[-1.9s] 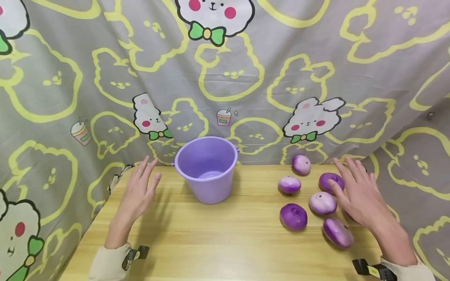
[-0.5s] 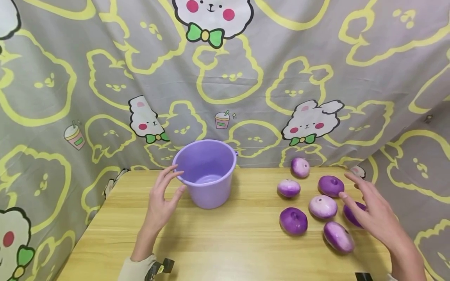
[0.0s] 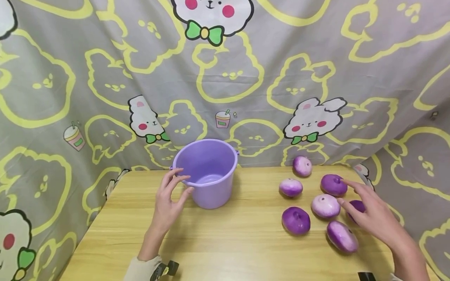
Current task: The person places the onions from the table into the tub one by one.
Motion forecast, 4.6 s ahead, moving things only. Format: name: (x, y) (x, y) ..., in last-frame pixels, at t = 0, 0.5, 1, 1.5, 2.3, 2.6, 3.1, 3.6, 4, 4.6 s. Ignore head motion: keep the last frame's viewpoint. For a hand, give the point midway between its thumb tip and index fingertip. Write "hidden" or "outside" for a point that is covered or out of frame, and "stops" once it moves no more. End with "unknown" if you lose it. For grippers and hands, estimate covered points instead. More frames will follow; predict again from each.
light purple plastic tub: (206, 173) (206, 173) (207, 174) (211, 179) (219, 187) (224, 190) (229, 193) (234, 197) (235, 197) (236, 200)
left hand: (191, 185) (195, 187) (192, 188) (194, 195) (199, 205) (203, 209) (207, 213) (210, 218) stops
right hand: (343, 190) (338, 197) (334, 200) (333, 201) (330, 200) (327, 202) (321, 205) (318, 208) stops

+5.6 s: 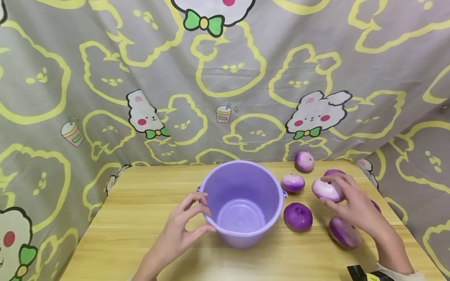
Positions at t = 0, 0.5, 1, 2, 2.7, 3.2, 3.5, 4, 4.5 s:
white and purple onion: (328, 190) (329, 179) (333, 173) (322, 172) (303, 177) (296, 181) (292, 183) (281, 190) (273, 194)
right hand: (323, 191) (325, 181) (329, 175) (322, 178) (302, 187) (295, 191) (291, 193) (279, 198) (271, 202)

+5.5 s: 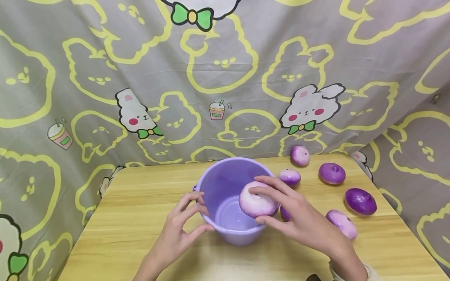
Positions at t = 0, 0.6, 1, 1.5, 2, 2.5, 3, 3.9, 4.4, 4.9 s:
white and purple onion: (258, 201) (256, 202) (255, 203) (249, 214) (227, 213) stops
right hand: (255, 208) (252, 210) (251, 212) (251, 215) (261, 209) (278, 200) (293, 189) (302, 183) (298, 187) (294, 190)

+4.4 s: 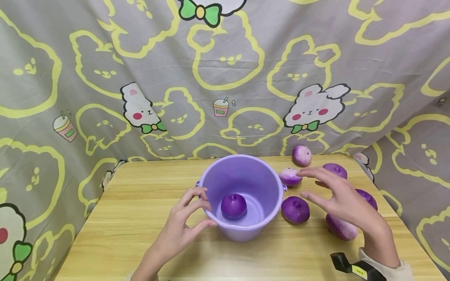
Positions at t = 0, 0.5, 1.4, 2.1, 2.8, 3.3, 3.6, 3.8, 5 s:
right hand: (301, 186) (297, 188) (293, 197) (291, 203) (286, 205) (284, 206) (284, 207) (285, 209) (292, 215)

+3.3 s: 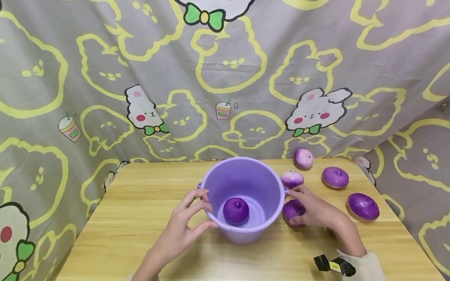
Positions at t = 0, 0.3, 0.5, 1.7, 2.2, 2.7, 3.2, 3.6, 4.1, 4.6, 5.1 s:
dark purple onion: (295, 212) (294, 213) (295, 213) (298, 211) (301, 205) (304, 199) (307, 195) (307, 193) (309, 189) (310, 184) (310, 180)
right hand: (285, 209) (286, 210) (286, 212) (294, 217) (296, 210) (298, 203) (301, 197) (300, 195) (302, 190) (302, 187) (303, 183)

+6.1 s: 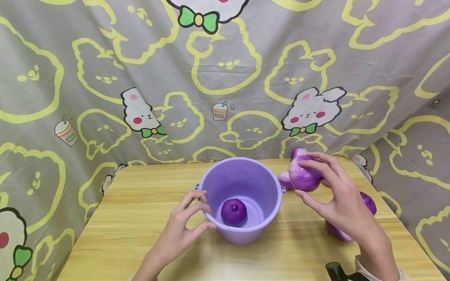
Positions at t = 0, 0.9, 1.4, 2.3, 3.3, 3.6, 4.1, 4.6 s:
dark purple onion: (305, 173) (300, 174) (292, 176) (280, 181) (273, 184) (271, 185) (269, 188) (266, 188)
right hand: (302, 181) (294, 182) (288, 184) (276, 188) (269, 191) (267, 191) (264, 194) (262, 195)

